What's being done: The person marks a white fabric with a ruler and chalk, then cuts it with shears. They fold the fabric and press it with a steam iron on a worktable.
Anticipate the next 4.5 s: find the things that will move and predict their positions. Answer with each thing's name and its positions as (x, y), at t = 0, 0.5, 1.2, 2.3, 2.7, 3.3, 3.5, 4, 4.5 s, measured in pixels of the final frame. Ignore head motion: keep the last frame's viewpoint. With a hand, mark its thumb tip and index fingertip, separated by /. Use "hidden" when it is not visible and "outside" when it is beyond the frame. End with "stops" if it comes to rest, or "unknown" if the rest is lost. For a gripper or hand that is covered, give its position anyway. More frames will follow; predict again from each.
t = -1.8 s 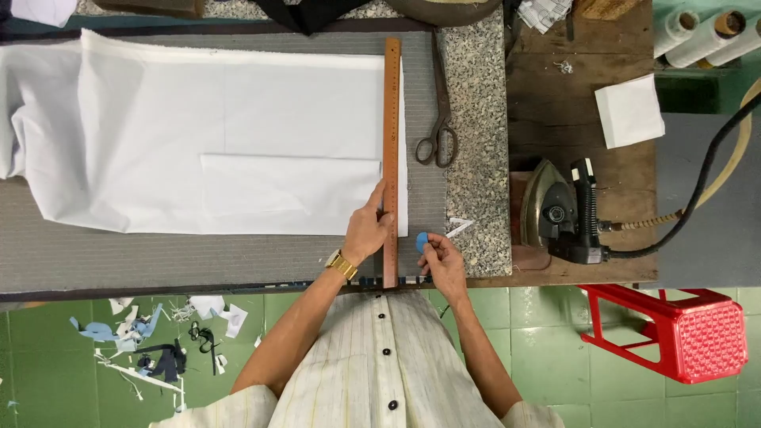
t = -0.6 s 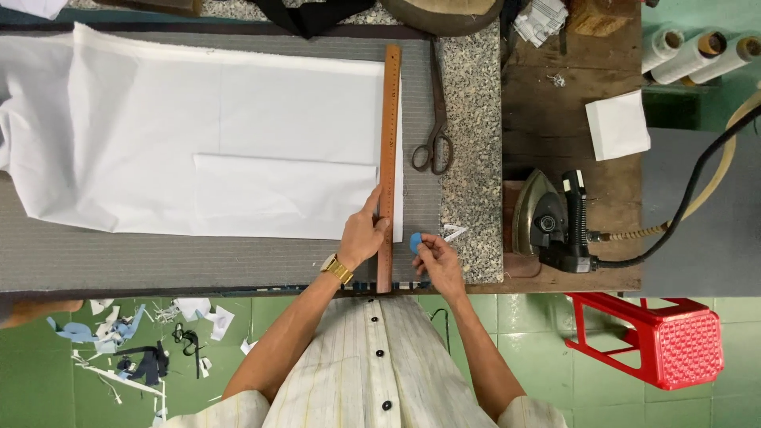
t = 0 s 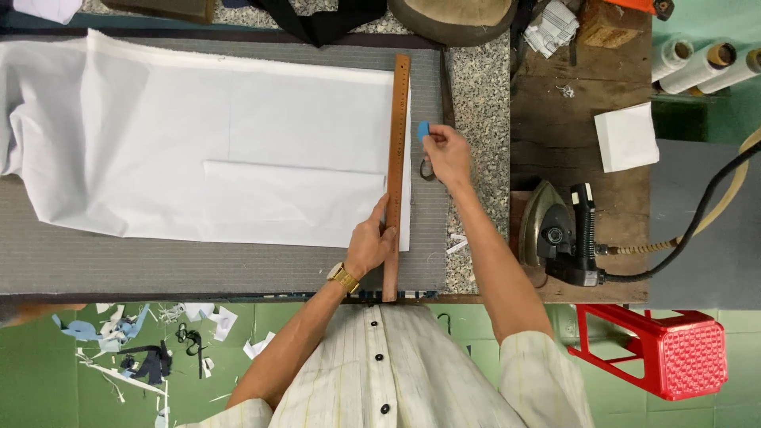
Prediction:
wooden ruler: (396, 177) (396, 176) (396, 173) (396, 171) (395, 169) (396, 171) (380, 167) (263, 184) (246, 157)
blue tailor's chalk: (423, 131) (414, 106) (410, 100) (411, 103) (408, 125) (408, 265) (437, 207) (455, 15) outside
left hand: (392, 231)/(388, 195) (391, 231)/(387, 195) (390, 231)/(386, 196) (387, 226)/(385, 192) (387, 227)/(384, 194) (390, 227)/(387, 192) (370, 223)/(368, 194) (257, 235)/(253, 215) (206, 217)/(203, 204)
right hand: (424, 139)/(426, 131) (418, 111)/(420, 98) (410, 108)/(412, 100) (413, 105)/(413, 98) (407, 131)/(409, 122) (413, 272)/(414, 259) (445, 212)/(446, 201) (459, 17)/(459, 16) (452, 115)/(453, 106)

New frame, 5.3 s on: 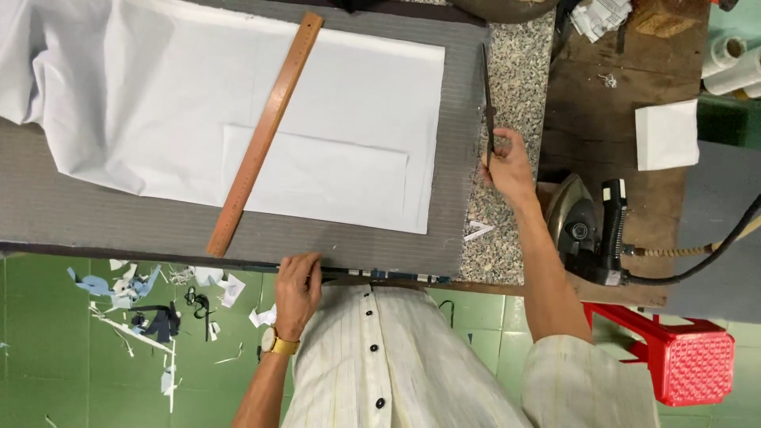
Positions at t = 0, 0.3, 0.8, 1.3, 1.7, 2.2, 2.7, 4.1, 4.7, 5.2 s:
large dark metal shears: (490, 114) (465, 232) (418, 299) (412, 292) (412, 277) (412, 277) (412, 279) (415, 259) (413, 257) (416, 236)
left hand: (315, 262)/(322, 255) (337, 233)/(344, 229) (357, 220)/(361, 218) stops
right hand: (484, 157)/(493, 136) (459, 271)/(452, 261) (415, 338)/(405, 329) (403, 333)/(406, 320) (399, 306)/(404, 298) (401, 309)/(407, 302) (398, 313)/(405, 306) (401, 287)/(405, 285) (401, 285)/(403, 287) (400, 261)/(403, 267)

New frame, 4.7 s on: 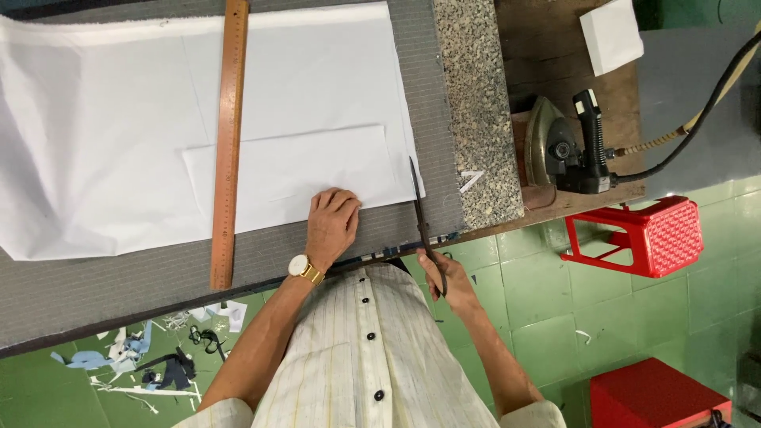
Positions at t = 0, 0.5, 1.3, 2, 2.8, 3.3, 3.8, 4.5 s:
large dark metal shears: (422, 226) (418, 205) (418, 197) (413, 175) (407, 150) (404, 133) (405, 126) (402, 108)
right hand: (419, 256)/(419, 257) (412, 233)/(413, 238) (412, 216)/(411, 232) (404, 197)/(408, 219) (398, 169)/(400, 191) (391, 152)/(398, 176) (392, 146)/(400, 170) (390, 127)/(393, 147)

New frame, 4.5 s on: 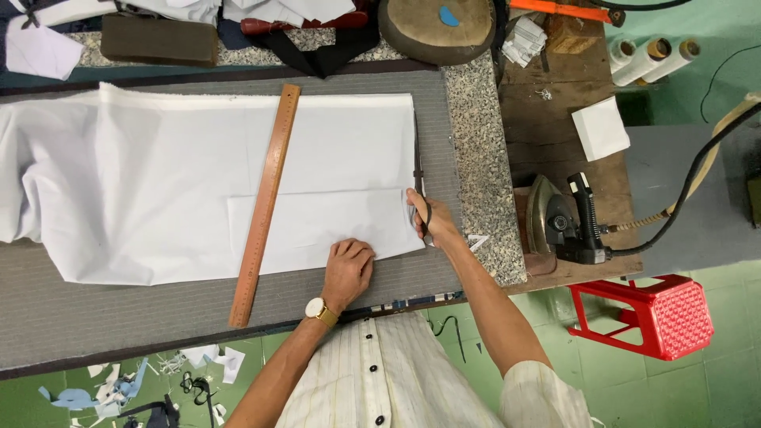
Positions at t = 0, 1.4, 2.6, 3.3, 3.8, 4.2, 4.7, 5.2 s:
wooden ruler: (265, 203) (265, 203) (269, 194) (150, 156) (145, 142) stops
large dark metal shears: (419, 175) (533, 251) (469, 188) (417, 250) (447, 260) (473, 264) (500, 279) (479, 235)
small folded white fabric piece: (317, 231) (317, 231) (317, 231) (317, 231) (317, 231) (328, 223) (339, 224) (383, 183)
left hand: (370, 260)/(374, 257) (432, 204)/(433, 199) (272, 295)/(247, 283) (149, 269)/(129, 254) (220, 206)/(206, 182) (288, 171)/(290, 176) (337, 166)/(309, 157) (374, 138)/(372, 145)
right hand: (407, 190)/(409, 207) (530, 279)/(513, 270) (464, 219)/(464, 218) (399, 274)/(400, 273) (428, 284)/(427, 279) (454, 285)/(452, 281) (481, 300)/(477, 296) (466, 265)/(465, 254)

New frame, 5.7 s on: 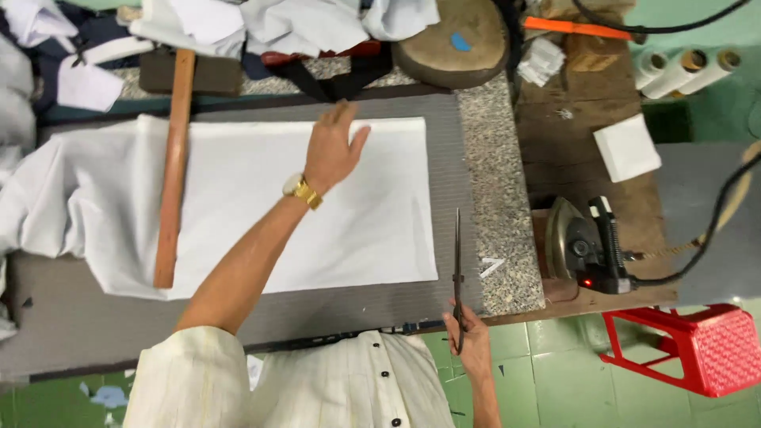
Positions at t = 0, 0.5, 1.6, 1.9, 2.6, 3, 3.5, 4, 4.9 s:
large dark metal shears: (458, 279) (393, 259) (285, 353) (279, 370) (284, 369) (281, 368) (278, 354) (277, 343) (272, 342)
left hand: (367, 127)/(356, 105) (233, 264)/(225, 250) (218, 274)/(217, 272) (220, 288)/(219, 286) (221, 290)/(224, 284) (222, 290)/(224, 284) (231, 290)/(229, 284) (228, 290)/(228, 284) (223, 290)/(224, 283)
right hand: (447, 315)/(447, 299) (394, 299)/(398, 282) (270, 404)/(287, 376) (268, 415)/(279, 393) (269, 413)/(289, 393) (265, 416)/(283, 396) (261, 395)/(274, 385) (259, 381)/(273, 372) (250, 376)/(271, 365)

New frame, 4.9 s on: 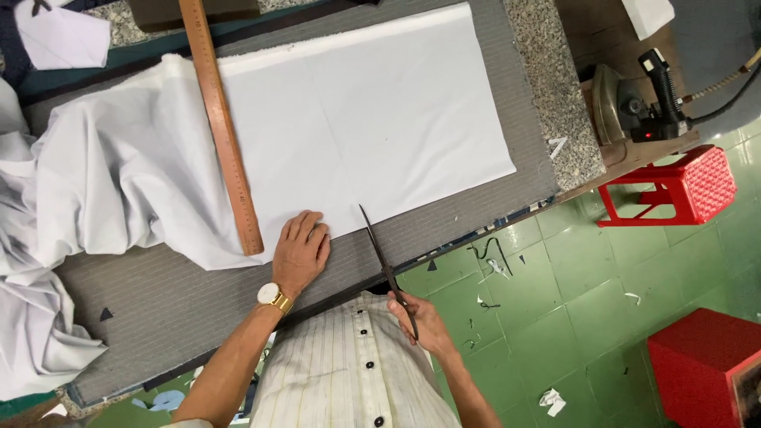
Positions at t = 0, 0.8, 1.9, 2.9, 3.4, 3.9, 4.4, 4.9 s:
large dark metal shears: (388, 271) (386, 268) (378, 251) (366, 223) (361, 215) (353, 194) (345, 172) (337, 154)
right hand: (389, 303)/(388, 293) (389, 299)/(388, 297) (377, 282)/(380, 282) (362, 248)/(370, 269) (357, 236)/(365, 255) (349, 217)/(360, 239) (341, 192)/(350, 217) (331, 169)/(347, 188)

